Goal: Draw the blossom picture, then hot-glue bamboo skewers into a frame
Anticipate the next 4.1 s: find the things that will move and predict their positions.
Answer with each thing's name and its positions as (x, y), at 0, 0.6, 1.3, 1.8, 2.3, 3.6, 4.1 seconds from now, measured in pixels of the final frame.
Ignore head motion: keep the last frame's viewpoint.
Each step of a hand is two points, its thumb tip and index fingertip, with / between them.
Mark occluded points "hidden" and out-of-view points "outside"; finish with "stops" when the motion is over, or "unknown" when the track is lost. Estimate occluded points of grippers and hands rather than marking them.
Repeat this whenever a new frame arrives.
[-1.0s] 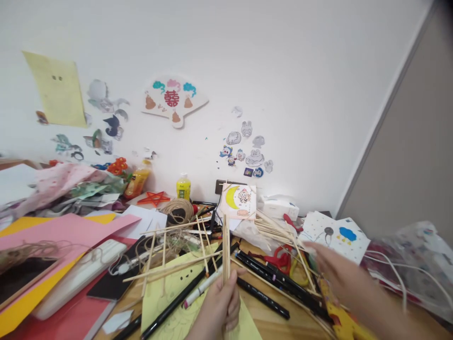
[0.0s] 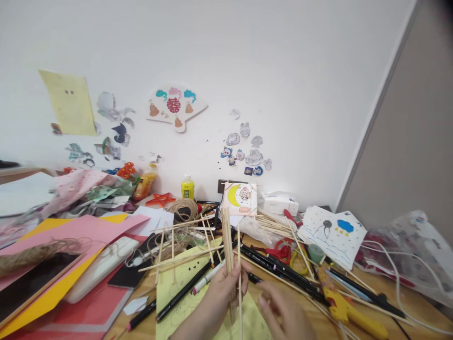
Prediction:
bunch of bamboo skewers: (229, 255) (255, 277) (268, 266) (271, 281) (272, 284) (256, 271) (256, 266)
single bamboo skewer: (239, 274) (263, 284) (276, 268) (277, 288) (278, 287) (274, 275) (274, 267)
left hand: (240, 260)/(249, 274) (257, 284)/(267, 299) (267, 298)/(270, 304) (268, 309)/(270, 315) (268, 301)/(265, 314) (260, 284)/(250, 298) (260, 281)/(253, 295)

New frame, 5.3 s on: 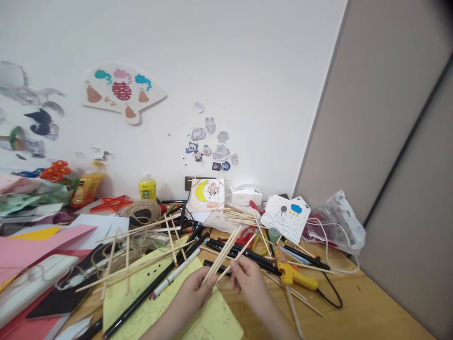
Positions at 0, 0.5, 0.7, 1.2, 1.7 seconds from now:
bunch of bamboo skewers: (221, 258) (221, 259) (220, 259) (221, 258) (205, 245)
single bamboo skewer: (236, 258) (237, 258) (236, 258) (235, 266) (246, 205)
left hand: (223, 273)/(222, 286) (225, 277)/(222, 286) (225, 277)/(220, 287) (221, 270)/(218, 287) (204, 260)/(209, 276)
right hand: (229, 257)/(231, 275) (230, 260)/(231, 276) (230, 259)/(230, 276) (244, 244)/(246, 255) (245, 198)/(245, 200)

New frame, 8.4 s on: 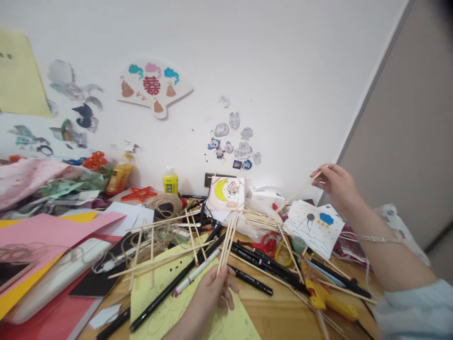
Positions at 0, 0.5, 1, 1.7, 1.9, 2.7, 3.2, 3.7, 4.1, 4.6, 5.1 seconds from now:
bunch of bamboo skewers: (226, 249) (227, 260) (239, 273) (236, 275) (236, 274) (248, 264) outside (259, 329) (265, 323) outside (279, 312)
single bamboo skewer: (316, 176) (234, 261) (246, 277) (241, 279) (242, 278) (256, 267) outside outside outside outside outside
left hand: (228, 261)/(232, 274) (233, 266)/(235, 271) (240, 288)/(240, 305) (239, 283)/(239, 307) (238, 283)/(237, 301) (248, 290)/(249, 308) (225, 319)/outside (219, 329)/(225, 297) (220, 320)/(222, 286) (211, 323)/(222, 290) (209, 323)/(221, 289)
right hand: (317, 167)/(318, 171) (235, 222)/(235, 218) (242, 228)/(232, 248) (247, 238)/(233, 251) (245, 234)/(236, 245) (261, 229)/(248, 227) (230, 324)/outside (257, 309)/(254, 314) (267, 310)/(262, 317) outside (286, 320)/(287, 333)

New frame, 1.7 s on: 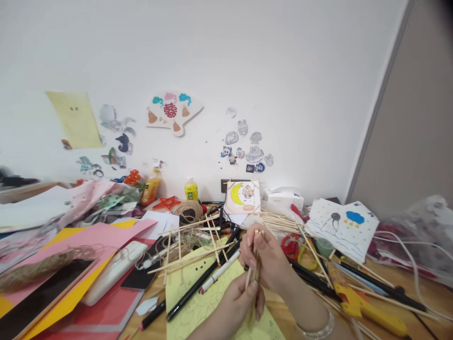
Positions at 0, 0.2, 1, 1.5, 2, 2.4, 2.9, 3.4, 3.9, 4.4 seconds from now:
bunch of bamboo skewers: (253, 269) (253, 269) (265, 260) outside (286, 332) (292, 326) outside (306, 317) (265, 299) (270, 298)
single bamboo skewer: (256, 269) (256, 269) (270, 261) outside outside outside outside outside stops
left hand: (257, 278)/(260, 304) (257, 278)/(259, 298) (267, 286)/(270, 305) (248, 315)/(244, 338) (245, 327)/(249, 298) (245, 318)/(245, 286) (237, 320)/(245, 290) (235, 320)/(244, 288) (222, 301)/(228, 273) (223, 302)/(230, 279)
right hand: (258, 233)/(248, 246) (257, 229)/(250, 241) (273, 226)/(262, 226) (255, 323)/outside (282, 311)/(280, 317) (293, 312)/(288, 320) outside (315, 326)/outside (265, 301)/(267, 308) (278, 284)/(274, 293)

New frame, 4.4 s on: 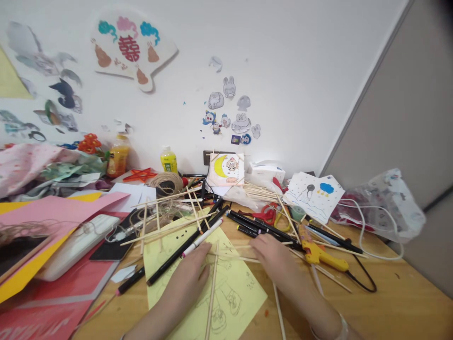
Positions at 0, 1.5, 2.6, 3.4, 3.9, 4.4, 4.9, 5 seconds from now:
yellow hot glue gun: (321, 256) (321, 256) (321, 256) (321, 256) (321, 256) (310, 249) (319, 220) (300, 215)
single bamboo skewer: (278, 305) (286, 310) (280, 317) (275, 282) stops
left hand: (203, 265)/(210, 245) (217, 266)/(220, 251) (217, 265)/(221, 250) (211, 259)/(216, 247) (209, 258)/(213, 247) (206, 254)/(213, 249) (203, 251)/(210, 254) (205, 251)/(209, 256)
right hand: (255, 245)/(250, 253) (269, 264)/(263, 254) (268, 255)/(262, 249) (303, 244)/(297, 233) (340, 232)/(324, 224) (329, 261)/(312, 243) (320, 229)/(315, 221) (296, 222)/(293, 219)

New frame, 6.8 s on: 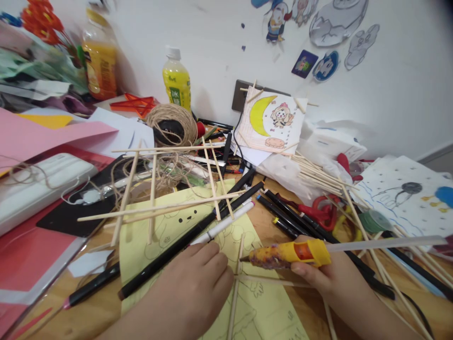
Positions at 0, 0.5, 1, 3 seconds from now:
yellow hot glue gun: (295, 253) (295, 252) (294, 245) (336, 230)
bunch of bamboo skewers: hidden hidden (279, 278) (289, 268)
right hand: (284, 258)/(290, 264) (286, 257)/(289, 263) (297, 242)/(293, 240) (347, 242)/(336, 224)

